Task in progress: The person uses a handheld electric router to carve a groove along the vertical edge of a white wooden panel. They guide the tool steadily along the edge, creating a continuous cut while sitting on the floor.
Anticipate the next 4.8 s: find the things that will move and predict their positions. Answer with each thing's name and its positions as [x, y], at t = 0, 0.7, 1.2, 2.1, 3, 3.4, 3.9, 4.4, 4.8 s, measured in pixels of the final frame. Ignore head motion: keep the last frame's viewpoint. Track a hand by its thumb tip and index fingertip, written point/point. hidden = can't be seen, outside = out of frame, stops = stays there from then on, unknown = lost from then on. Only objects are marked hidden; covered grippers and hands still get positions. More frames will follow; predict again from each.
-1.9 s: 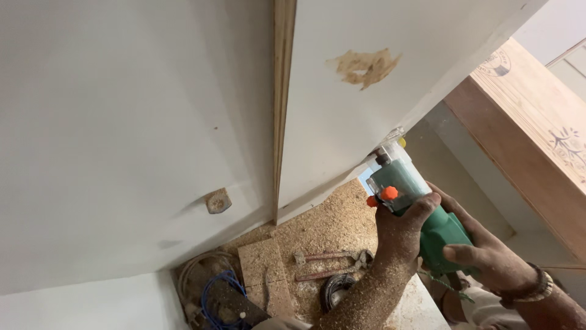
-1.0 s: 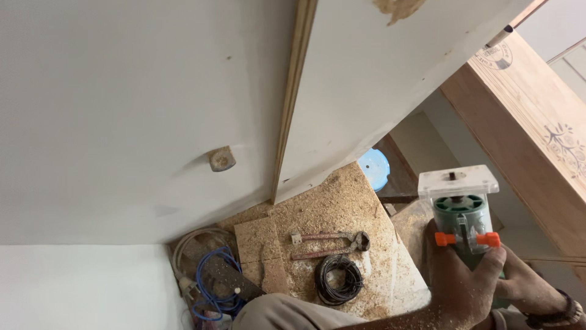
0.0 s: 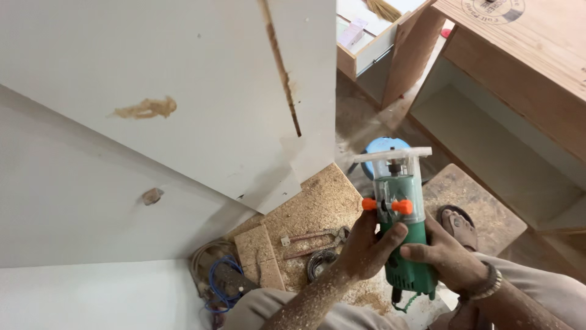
green handheld electric router: [403, 220] [423, 261] [426, 249] [442, 222] [431, 257] [423, 260] stops
left hand: [402, 229]/[403, 210] [429, 297]/[395, 270] [420, 314]/[391, 276] [444, 304]/[416, 265] [440, 281]/[405, 211] [433, 272]/[411, 234] [422, 273]/[394, 263] [412, 276]/[393, 260] [412, 290]/[397, 278]
right hand: [406, 247]/[395, 212] [431, 286]/[388, 252] [442, 266]/[398, 243] [441, 222]/[410, 219] [432, 261]/[396, 239] [428, 275]/[391, 248] [430, 280]/[392, 262] [433, 280]/[391, 262] [433, 291]/[394, 266]

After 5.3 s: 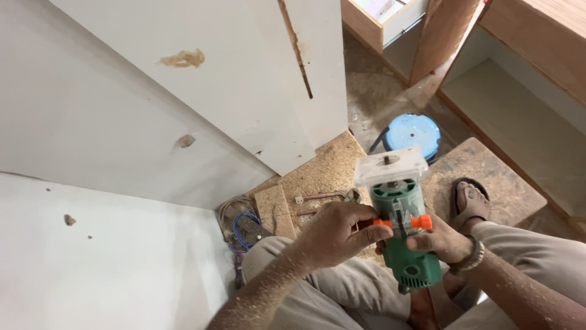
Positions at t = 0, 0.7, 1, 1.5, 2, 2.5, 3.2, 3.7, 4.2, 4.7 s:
green handheld electric router: [404, 224] [398, 217] [396, 216] [400, 210] [400, 209] [417, 204] [416, 194] [409, 184] [406, 177] [429, 164]
left hand: [386, 233]/[373, 234] [387, 225]/[373, 214] [383, 228]/[369, 213] [385, 215]/[375, 200] [381, 208]/[372, 197] [406, 210]/[390, 174] [404, 192]/[415, 173] [395, 182]/[395, 156] [374, 176]/[378, 144] [412, 187]/[401, 160]
right hand: [410, 241]/[382, 224] [407, 228]/[378, 217] [405, 226]/[377, 215] [405, 216]/[381, 205] [406, 212]/[382, 208] [427, 206]/[402, 200] [433, 206]/[424, 209] [439, 202]/[425, 205] [450, 200]/[440, 198] [440, 176]/[434, 177]

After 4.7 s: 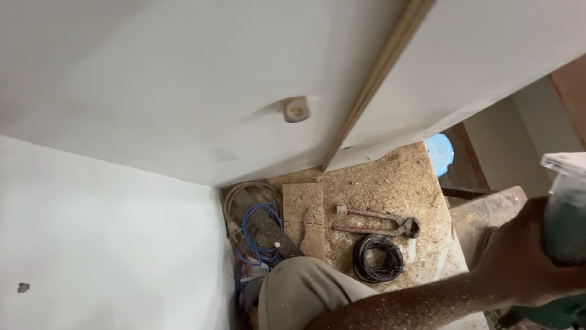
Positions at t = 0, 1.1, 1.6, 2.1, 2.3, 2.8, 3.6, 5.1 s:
green handheld electric router: [566, 237] [562, 246] [563, 244] [559, 230] [560, 233] [543, 227] [553, 240] [553, 246]
left hand: outside/[544, 223] outside outside outside/[575, 222] outside/[561, 225] [558, 254]/[519, 219] [544, 225]/[516, 265] [581, 248]/[526, 239]
right hand: [552, 246]/[526, 238] [581, 261]/[539, 235] [563, 260]/[519, 247] [554, 257]/[530, 239] [558, 263]/[525, 240] [547, 256]/[516, 240] [564, 257]/[534, 221] [564, 242]/[516, 227]

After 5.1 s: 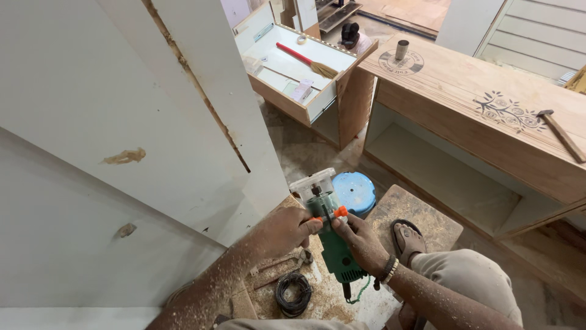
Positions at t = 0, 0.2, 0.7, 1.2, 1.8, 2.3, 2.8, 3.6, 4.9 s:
green handheld electric router: [332, 227] [332, 226] [334, 225] [333, 220] [320, 217] [318, 226] [316, 227] [311, 222] [289, 202]
left hand: [322, 224]/[311, 233] [321, 232]/[300, 227] [325, 228]/[306, 222] [340, 225]/[328, 207] [316, 216]/[334, 211] [314, 217]/[332, 220] [314, 218]/[332, 219] [312, 226]/[321, 211] [287, 209]/[304, 194]
right hand: [336, 221]/[330, 225] [336, 221]/[329, 223] [338, 218]/[331, 223] [342, 216]/[336, 221] [346, 254]/[337, 215] [339, 261]/[327, 222] [334, 259]/[325, 222] [337, 248]/[330, 219] [294, 235]/[299, 187]

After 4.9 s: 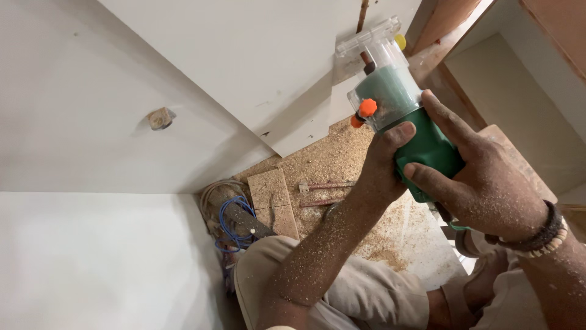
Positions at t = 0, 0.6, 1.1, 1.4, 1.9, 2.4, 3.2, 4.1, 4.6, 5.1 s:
green handheld electric router: [406, 117] [396, 111] [394, 112] [394, 116] [391, 116] [389, 116] [387, 116] stops
left hand: [403, 128]/[422, 111] [398, 122]/[415, 110] [405, 120]/[414, 109] [404, 122]/[411, 108] [401, 122]/[411, 112] [401, 122]/[410, 114] [397, 122]/[409, 115] [396, 124]/[406, 116] [395, 123]/[405, 116] [391, 123]/[402, 115]
right hand: [407, 170]/[435, 100] [402, 164]/[424, 93] [402, 160]/[419, 93] [402, 160]/[417, 96] [398, 161]/[413, 96] [395, 159]/[412, 96] [394, 159]/[407, 95] [392, 157]/[409, 95] [391, 157]/[406, 95] [387, 158]/[404, 95]

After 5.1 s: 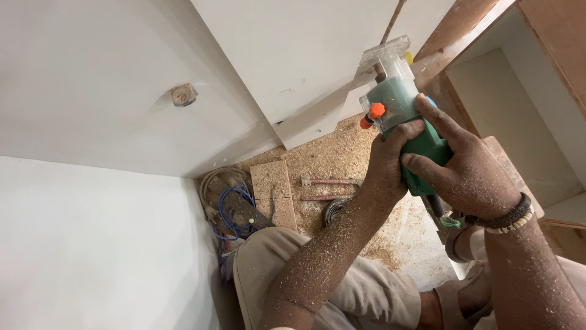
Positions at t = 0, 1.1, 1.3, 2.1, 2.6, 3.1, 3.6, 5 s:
green handheld electric router: [404, 118] [403, 118] [402, 118] [400, 119] [399, 118] [398, 120] [397, 121] [394, 126]
left hand: [412, 127]/[419, 120] [411, 127]/[419, 119] [410, 126]/[417, 119] [406, 126]/[414, 116] [406, 126]/[413, 117] [404, 127]/[411, 118] [403, 128]/[410, 118] [397, 132]/[407, 120]
right hand: [406, 160]/[428, 100] [409, 161]/[420, 100] [408, 161]/[420, 101] [404, 160]/[418, 100] [404, 160]/[418, 101] [404, 160]/[415, 101] [403, 160]/[415, 102] [393, 154]/[409, 108]

